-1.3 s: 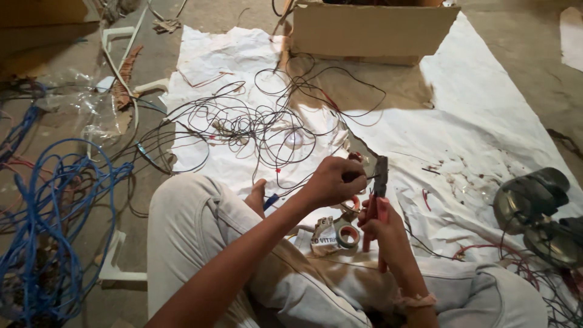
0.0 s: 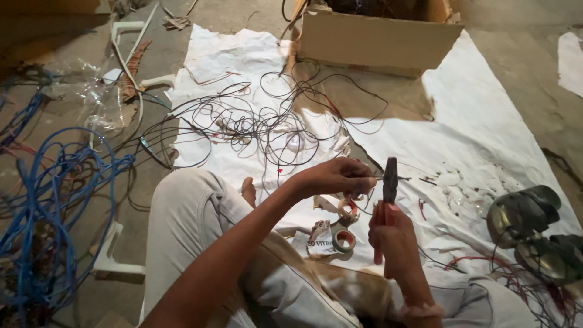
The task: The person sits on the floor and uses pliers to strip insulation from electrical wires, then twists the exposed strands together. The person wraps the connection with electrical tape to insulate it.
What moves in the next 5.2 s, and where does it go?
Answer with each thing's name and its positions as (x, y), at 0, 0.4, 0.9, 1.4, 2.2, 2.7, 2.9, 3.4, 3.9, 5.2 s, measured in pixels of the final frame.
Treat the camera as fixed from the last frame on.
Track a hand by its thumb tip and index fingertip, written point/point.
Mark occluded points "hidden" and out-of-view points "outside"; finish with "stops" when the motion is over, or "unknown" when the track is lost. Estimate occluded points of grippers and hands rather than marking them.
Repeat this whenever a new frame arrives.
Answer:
red-handled pliers: (386, 205) (390, 195) (381, 209) (403, 204) (425, 222) (410, 223) (411, 222) (400, 220) (433, 234) (398, 212)
thin black wire: (376, 179) (365, 191) (373, 152) (395, 165) (382, 174) (384, 178) (386, 178) (380, 176) (380, 182) (397, 164)
left hand: (370, 183)/(357, 193) (358, 189)/(355, 220) (391, 160)/(390, 118) (402, 185)/(393, 177) (417, 202)/(400, 192) (406, 198)/(390, 195) (410, 201)/(391, 194) (397, 196)/(377, 189) (414, 194)/(372, 185) (378, 201)/(377, 196)
right hand: (374, 231)/(373, 224) (376, 220)/(379, 212) (368, 214)/(367, 211) (385, 219)/(395, 197) (416, 245)/(402, 217) (394, 227)/(398, 221) (394, 225)/(397, 218) (384, 219)/(391, 214) (402, 210)/(402, 202) (429, 185)/(422, 189)

